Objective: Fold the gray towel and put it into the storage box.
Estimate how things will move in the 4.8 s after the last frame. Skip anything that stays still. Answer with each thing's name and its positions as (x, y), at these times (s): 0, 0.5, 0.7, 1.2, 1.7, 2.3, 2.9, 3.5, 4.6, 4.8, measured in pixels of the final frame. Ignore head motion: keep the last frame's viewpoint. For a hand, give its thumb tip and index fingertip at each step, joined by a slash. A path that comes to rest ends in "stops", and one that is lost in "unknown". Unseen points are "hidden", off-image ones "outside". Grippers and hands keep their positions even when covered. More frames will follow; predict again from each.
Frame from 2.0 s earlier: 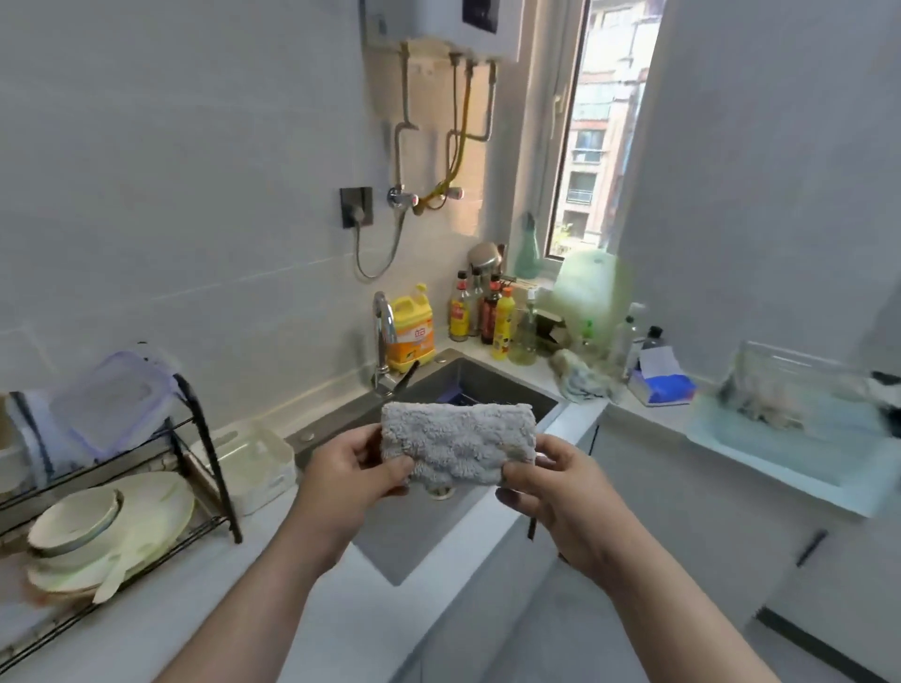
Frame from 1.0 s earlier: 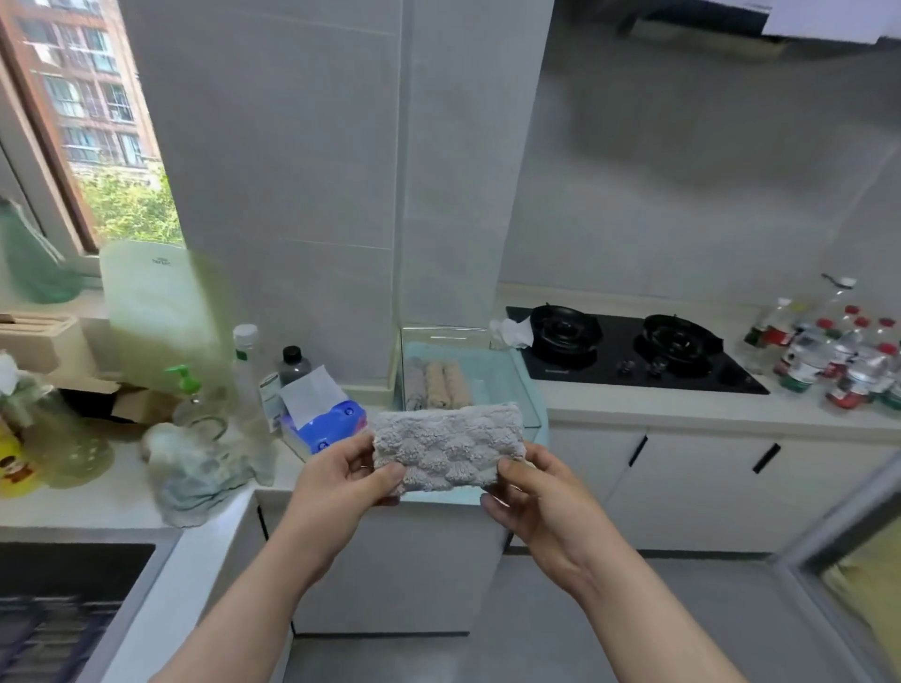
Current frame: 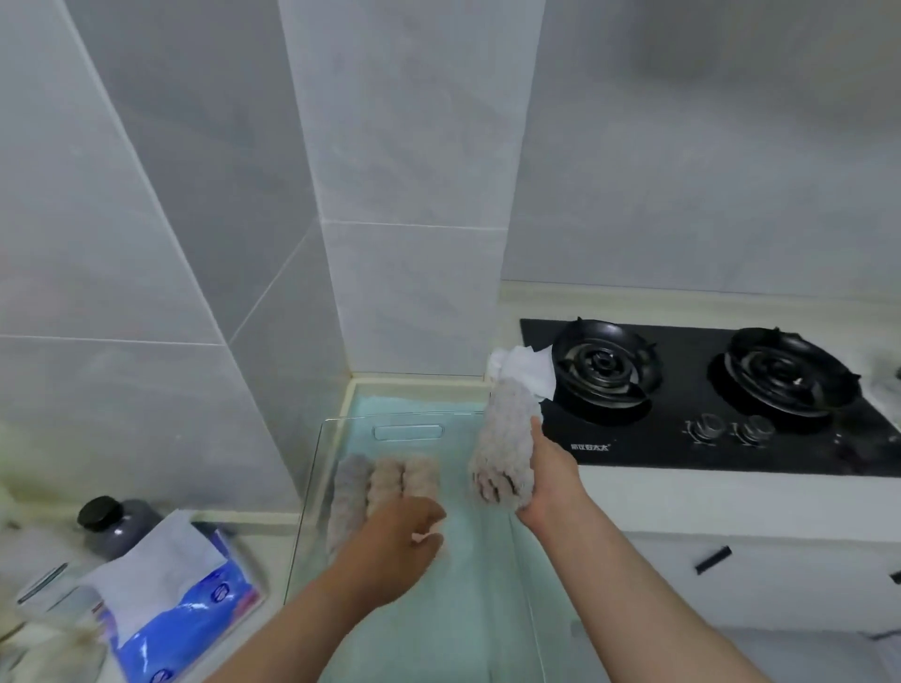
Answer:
gray towel: (504, 444) (474, 470) (442, 493) (426, 518) (425, 512) (434, 506) (444, 508) (445, 511) (445, 511) hidden
left hand: (440, 528)/(449, 511) (437, 524)/(437, 515) (414, 527)/(421, 511) (405, 532)/(419, 517) (403, 528)/(415, 516) (388, 528)/(409, 503) (362, 558)/(384, 503) (283, 458)/(314, 459) unknown
right hand: (522, 417)/(499, 430) (499, 418)/(495, 435) (470, 443)/(463, 457) (448, 490)/(443, 490) (446, 490)/(434, 501) (465, 456)/(427, 479) (449, 439)/(453, 472) (452, 380)/(430, 397) unknown

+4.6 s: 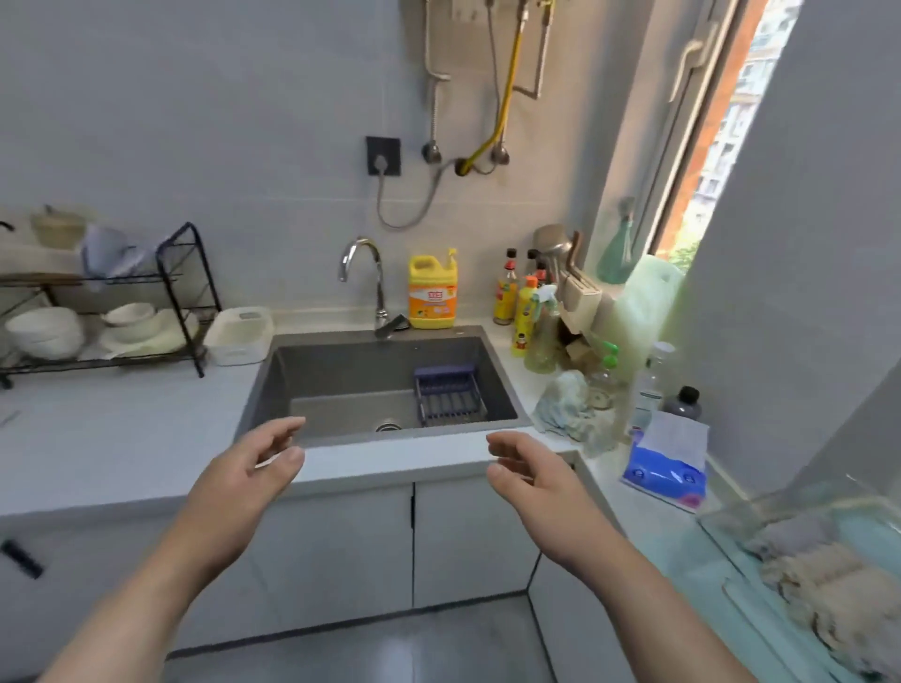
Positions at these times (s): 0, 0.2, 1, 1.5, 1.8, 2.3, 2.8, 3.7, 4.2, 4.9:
gray towel: hidden outside outside outside outside outside outside (40, 351) (85, 428) (100, 450)
left hand: (301, 458)/(315, 421) (17, 505)/(40, 468) outside outside outside outside outside outside (29, 433)/(56, 424) (80, 398)/(83, 398)
right hand: (488, 464)/(480, 435) (281, 466)/(272, 437) outside outside outside outside outside (114, 365)/(108, 367) (124, 426)/(137, 434) (178, 386)/(181, 383)

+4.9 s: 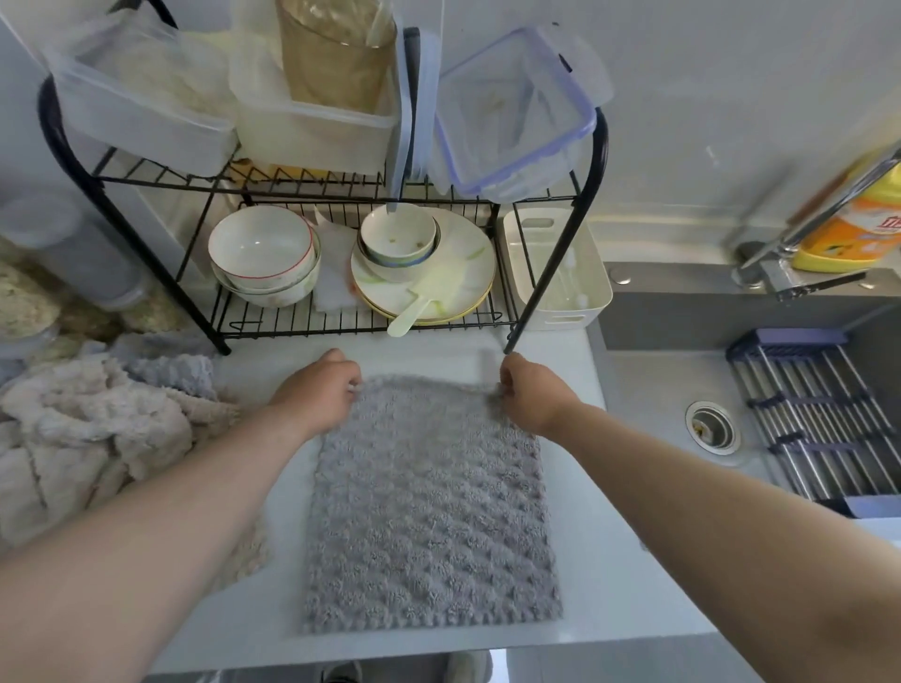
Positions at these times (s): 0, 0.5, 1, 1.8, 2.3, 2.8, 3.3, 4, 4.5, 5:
gray towel: (429, 504) (432, 546) (438, 557) (447, 465) (452, 453) (428, 458) (403, 465) (406, 475) (448, 486) (437, 457)
left hand: (351, 388)/(355, 389) (313, 510)/(320, 517) (318, 618)/(320, 628) (380, 502)/(373, 426) (358, 501)/(343, 433) (283, 487)/(262, 453) (284, 494)/(263, 452) (379, 469)/(350, 394) (439, 478)/(432, 420) (386, 450)/(402, 438)
right hand: (511, 391)/(508, 382) (541, 497)/(529, 496) (547, 623)/(542, 607) (532, 428)/(534, 427) (549, 436)/(534, 429) (457, 415)/(456, 406) (430, 434)/(409, 420) (446, 481)/(453, 466) (497, 446)/(472, 441) (487, 481)/(462, 437)

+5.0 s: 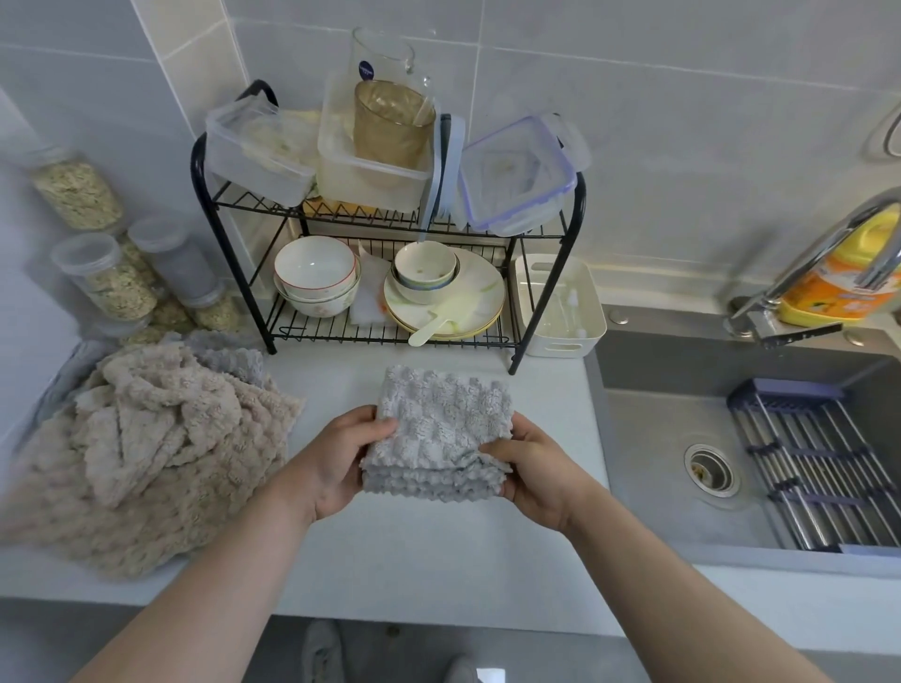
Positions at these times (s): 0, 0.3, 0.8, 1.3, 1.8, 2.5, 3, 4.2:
gray towel: (439, 432) (438, 435) (446, 403) (596, 361) outside hidden hidden outside
left hand: (399, 425)/(412, 418) (381, 435)/(401, 420) (407, 421)/(410, 381) (527, 344)/(548, 322) outside unknown
right hand: (479, 458)/(461, 420) (491, 444)/(463, 419) (477, 423)/(481, 404) (643, 395)/(656, 379) unknown

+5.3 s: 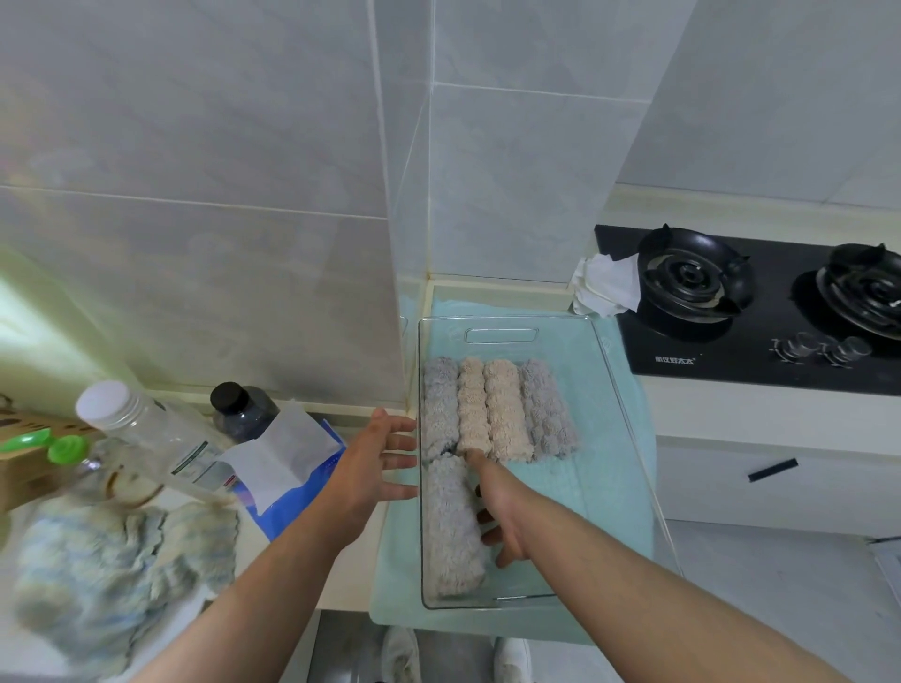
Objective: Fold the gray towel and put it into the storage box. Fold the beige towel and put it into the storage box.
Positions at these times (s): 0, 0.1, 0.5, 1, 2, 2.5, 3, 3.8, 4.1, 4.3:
left hand: (381, 408)/(417, 428) (372, 408)/(412, 426) (317, 399)/(367, 397) outside unknown
right hand: (469, 452)/(465, 497) (469, 449)/(475, 487) (540, 353)/(523, 345) (561, 556)/(528, 546) unknown

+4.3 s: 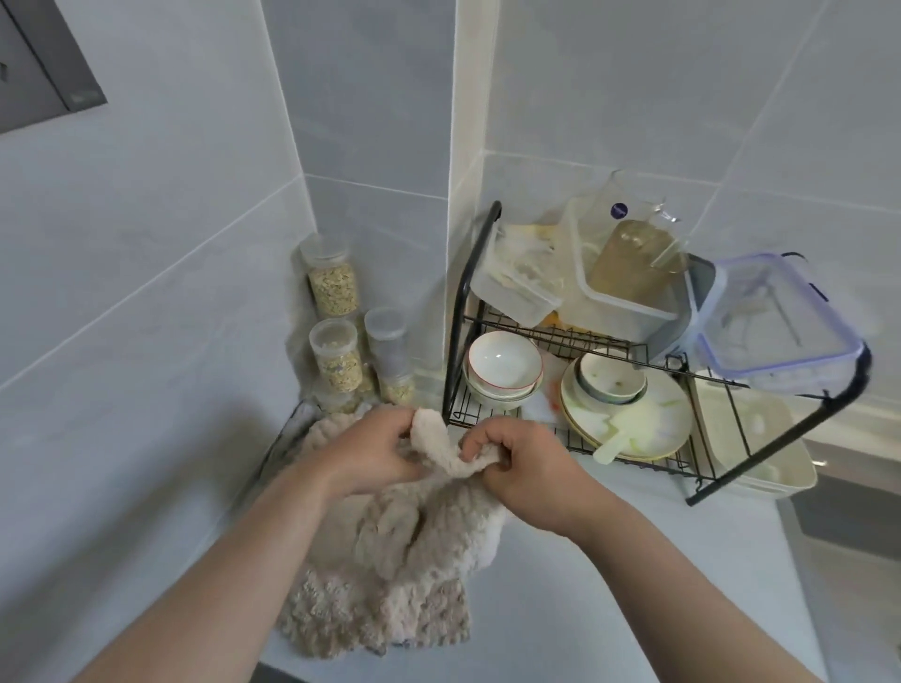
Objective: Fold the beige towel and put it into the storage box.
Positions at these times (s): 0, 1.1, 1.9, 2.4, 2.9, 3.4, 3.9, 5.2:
beige towel: (420, 507) (652, 559) (612, 616) (601, 612) (623, 657) (617, 664) (614, 681) (670, 632)
left hand: (441, 473)/(452, 441) (575, 589)/(591, 591) (558, 658)/(551, 606) (542, 494)/(540, 488) (537, 579)/(550, 583) (508, 676)/outside outside/(520, 676) (617, 624)/(593, 541)
right hand: (485, 466)/(460, 458) (768, 643)/(751, 638) outside/(678, 620) (689, 539)/(687, 529) (760, 674)/(748, 663) outside outside (752, 614)/(757, 595)

